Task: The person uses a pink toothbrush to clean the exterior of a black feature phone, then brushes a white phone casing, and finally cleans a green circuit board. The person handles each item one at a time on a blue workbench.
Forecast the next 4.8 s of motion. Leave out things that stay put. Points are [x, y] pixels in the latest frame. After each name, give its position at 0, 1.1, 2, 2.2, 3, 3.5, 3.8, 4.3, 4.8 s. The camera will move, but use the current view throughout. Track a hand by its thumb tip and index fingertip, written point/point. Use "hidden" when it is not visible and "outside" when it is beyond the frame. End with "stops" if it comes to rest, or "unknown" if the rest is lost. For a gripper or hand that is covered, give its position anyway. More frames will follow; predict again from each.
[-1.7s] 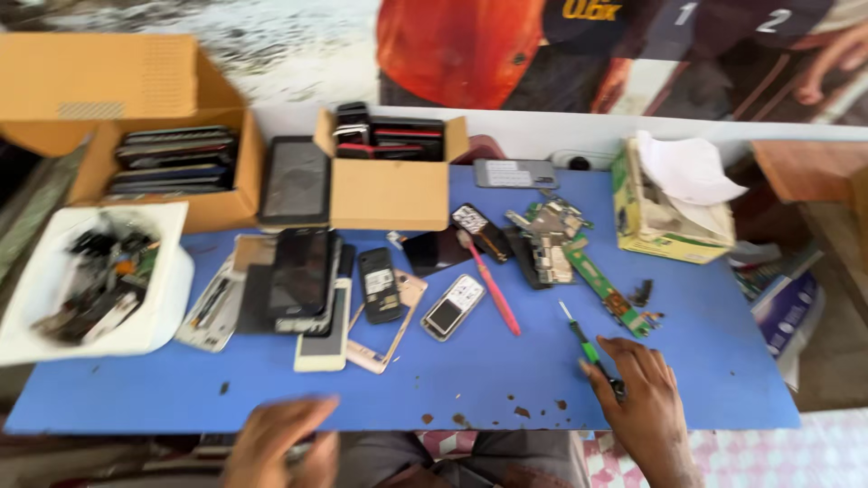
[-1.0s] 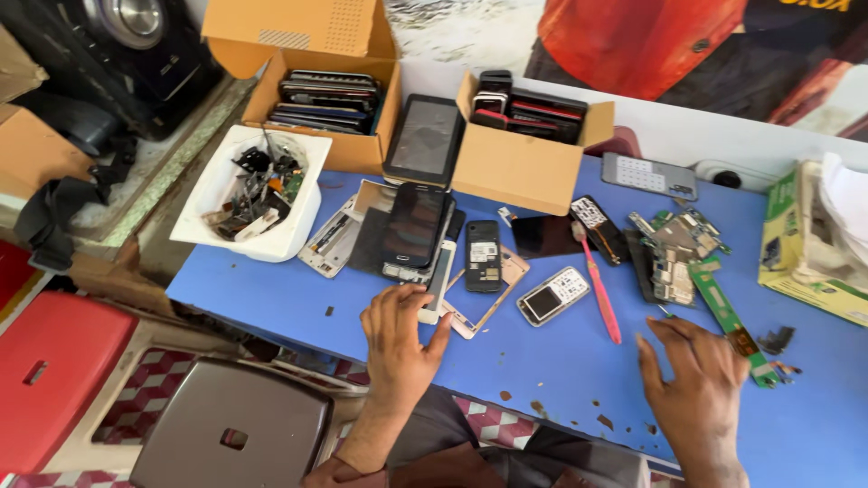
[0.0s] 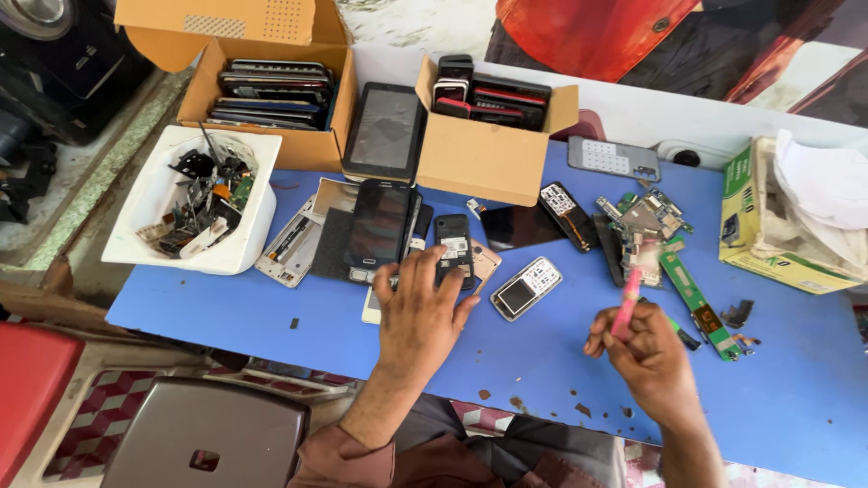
pink toothbrush: [631, 296] [612, 311] [606, 299] [602, 297] [620, 294] [598, 310] [609, 298] [612, 303] [611, 295]
black feature phone: [453, 249] [459, 249] [557, 319] [559, 317] [575, 285] [573, 285] [569, 287] [568, 290] [566, 283]
left hand: [474, 302]/[458, 273] [457, 301]/[461, 275] [571, 349]/[550, 311] [556, 292]/[557, 267] [564, 249]/[575, 236] [560, 247]/[574, 234] [560, 246]/[574, 235] [561, 247]/[574, 239] [578, 269]/[594, 232]
right hand: [606, 336]/[612, 315] [605, 321]/[609, 309] [576, 325]/[579, 301] [586, 324]/[590, 299] [640, 321]/[628, 305] [633, 320]/[625, 307] [628, 313]/[626, 309] [632, 306]/[637, 308] [633, 301]/[631, 298]

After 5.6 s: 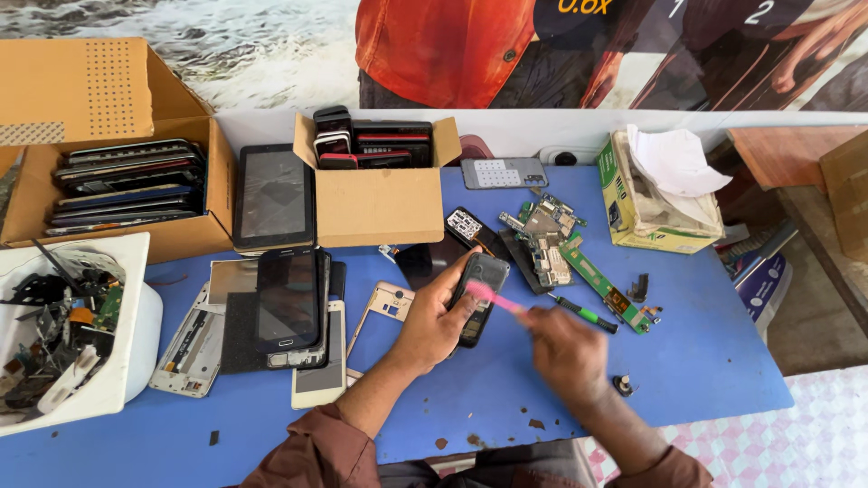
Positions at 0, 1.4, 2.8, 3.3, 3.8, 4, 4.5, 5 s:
pink toothbrush: [515, 309] [492, 318] [534, 336] [529, 303] [521, 315] [521, 315] [537, 314] [526, 324]
black feature phone: [476, 300] [435, 284] [455, 264] [459, 269] [452, 268] [452, 268] [454, 274] [454, 275]
left hand: [480, 294]/[477, 248] [403, 256]/[444, 226] [411, 227]/[427, 228] [419, 239]/[441, 240] [426, 236]/[427, 239] [432, 236]/[428, 240] [430, 235]/[434, 231] [415, 237]/[437, 221]
right hand: [551, 316]/[535, 307] [510, 345]/[496, 340] [540, 341]/[542, 341] [535, 317]/[532, 327] [532, 317]/[533, 321] [531, 318]/[532, 322] [546, 317]/[550, 317] [533, 334]/[532, 332]

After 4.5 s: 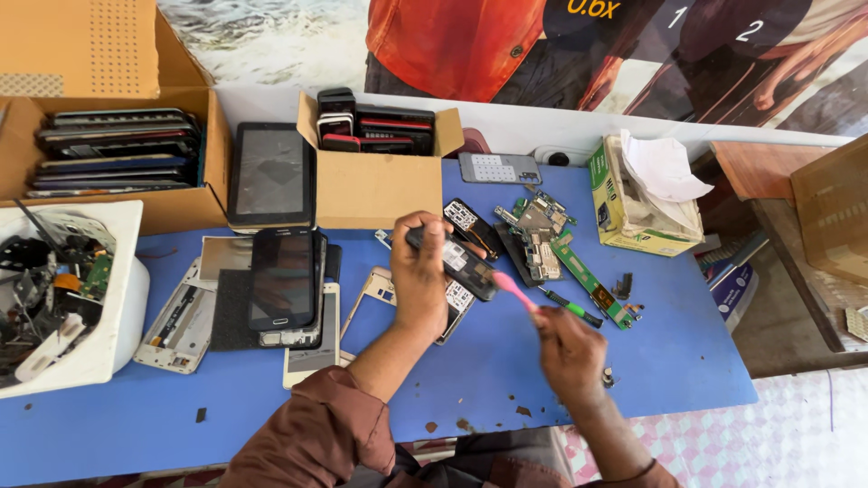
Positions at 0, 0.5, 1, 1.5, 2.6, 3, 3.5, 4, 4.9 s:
pink toothbrush: [530, 306] [520, 315] [510, 314] [506, 297] [498, 303] [504, 305] [513, 308] [527, 298] [497, 305]
black feature phone: [454, 263] [455, 263] [458, 273] [468, 294] [466, 294] [462, 293] [463, 292] [465, 299] [463, 290]
left hand: [433, 222]/[435, 220] [420, 222]/[440, 209] [427, 232]/[464, 228] [444, 247]/[494, 248] [430, 260]/[497, 249] [432, 264]/[500, 238] [434, 258]/[515, 241] [434, 250]/[523, 245] [437, 239]/[475, 225]
right hand: [540, 310]/[543, 310] [526, 325]/[526, 323] [523, 317]/[527, 319] [532, 302]/[530, 302] [511, 297]/[515, 299] [521, 300]/[522, 303] [523, 306]/[532, 306] [537, 310]/[534, 312] [510, 324]/[504, 320]

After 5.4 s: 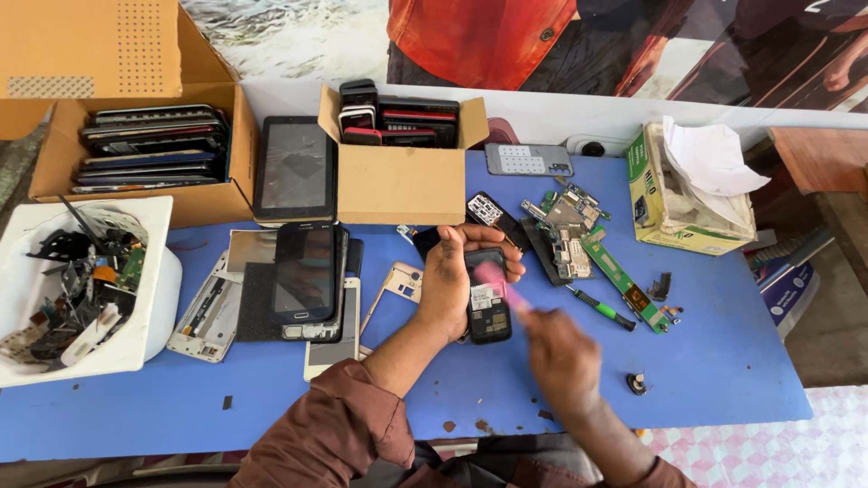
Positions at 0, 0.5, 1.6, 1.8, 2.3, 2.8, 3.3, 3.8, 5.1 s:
pink toothbrush: [517, 301] [514, 300] [556, 301] [541, 293] [540, 296] [561, 292] [555, 289] [559, 298] [567, 302]
black feature phone: [487, 296] [484, 296] [478, 284] [485, 290] [500, 277] [495, 280] [505, 284] [501, 257] [512, 263]
left hand: [443, 227]/[496, 239] [430, 225]/[496, 241] [413, 213]/[474, 223] [431, 220]/[485, 222] [500, 245]/[514, 243] [504, 248]/[519, 253] [509, 255]/[522, 249] [490, 236]/[484, 228] [497, 245]/[484, 238]
right hand: [533, 313]/[537, 315] [530, 309]/[534, 312] [540, 317]/[541, 307] [506, 316]/[506, 311] [551, 310]/[550, 310] [559, 312]/[575, 320] [552, 312]/[570, 313] [558, 318]/[570, 321] [571, 329]/[575, 329]

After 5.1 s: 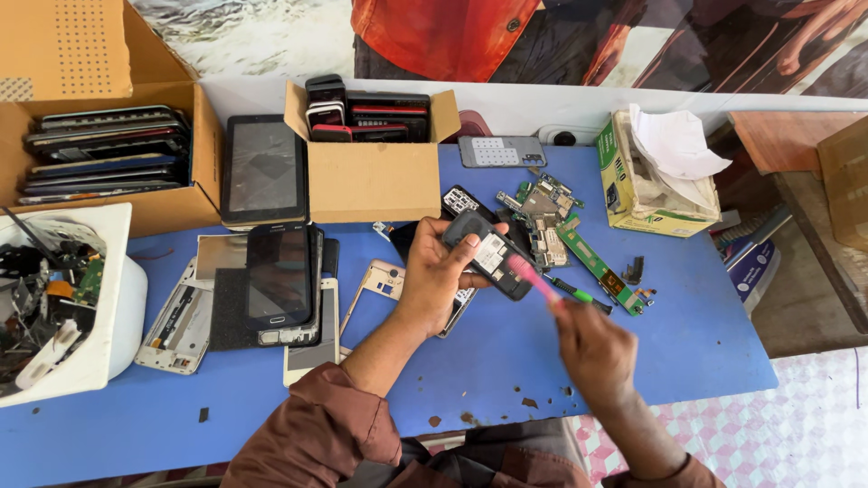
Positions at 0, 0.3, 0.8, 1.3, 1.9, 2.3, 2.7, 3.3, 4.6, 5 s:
pink toothbrush: [545, 290] [527, 300] [629, 260] [509, 277] [501, 285] [506, 283] [503, 279] [519, 270] [508, 276] [497, 291]
black feature phone: [490, 253] [492, 251] [477, 256] [477, 286] [473, 282] [476, 275] [484, 265] [490, 267] [452, 253] [457, 260]
left hand: [474, 236]/[461, 230] [474, 238]/[462, 232] [459, 232]/[461, 215] [457, 236]/[500, 236] [448, 231]/[499, 227] [454, 238]/[491, 210] [449, 241]/[484, 198] [451, 249]/[493, 207] [407, 215]/[452, 191] [421, 219]/[465, 200]
right hand: [550, 317]/[554, 316] [545, 305]/[554, 307] [611, 276]/[612, 273] [512, 288]/[521, 281] [518, 291]/[524, 287] [515, 290]/[520, 282] [514, 285]/[518, 280] [520, 293]/[524, 285] [506, 301]/[510, 299] [509, 297]/[515, 291]

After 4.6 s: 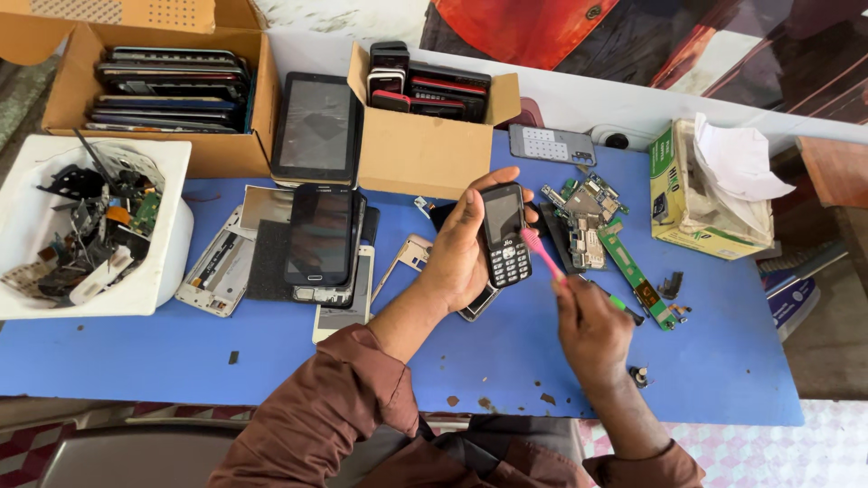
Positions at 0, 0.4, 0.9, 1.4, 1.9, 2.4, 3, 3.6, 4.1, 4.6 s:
pink toothbrush: [553, 270] [539, 283] [547, 301] [542, 280] [579, 263] [537, 294] [524, 275] [550, 242] [537, 255] [520, 265]
black feature phone: [506, 236] [509, 245] [503, 241] [509, 244] [503, 243] [504, 244] [497, 250] [496, 253] [492, 258] [494, 249]
left hand: [468, 191]/[514, 173] [481, 197]/[525, 185] [469, 192]/[512, 183] [478, 194]/[518, 188] [472, 193]/[511, 188] [478, 193]/[516, 192] [490, 193]/[526, 204] [484, 198]/[526, 210] [486, 200]/[524, 208] [480, 196]/[523, 207]
right hand: [547, 294]/[552, 293] [551, 291]/[557, 286] [547, 316]/[556, 312] [543, 310]/[542, 304] [573, 283]/[576, 283] [543, 302]/[554, 297] [538, 273]/[548, 264] [544, 263]/[553, 261] [537, 263]/[543, 260] [536, 267]/[545, 263]

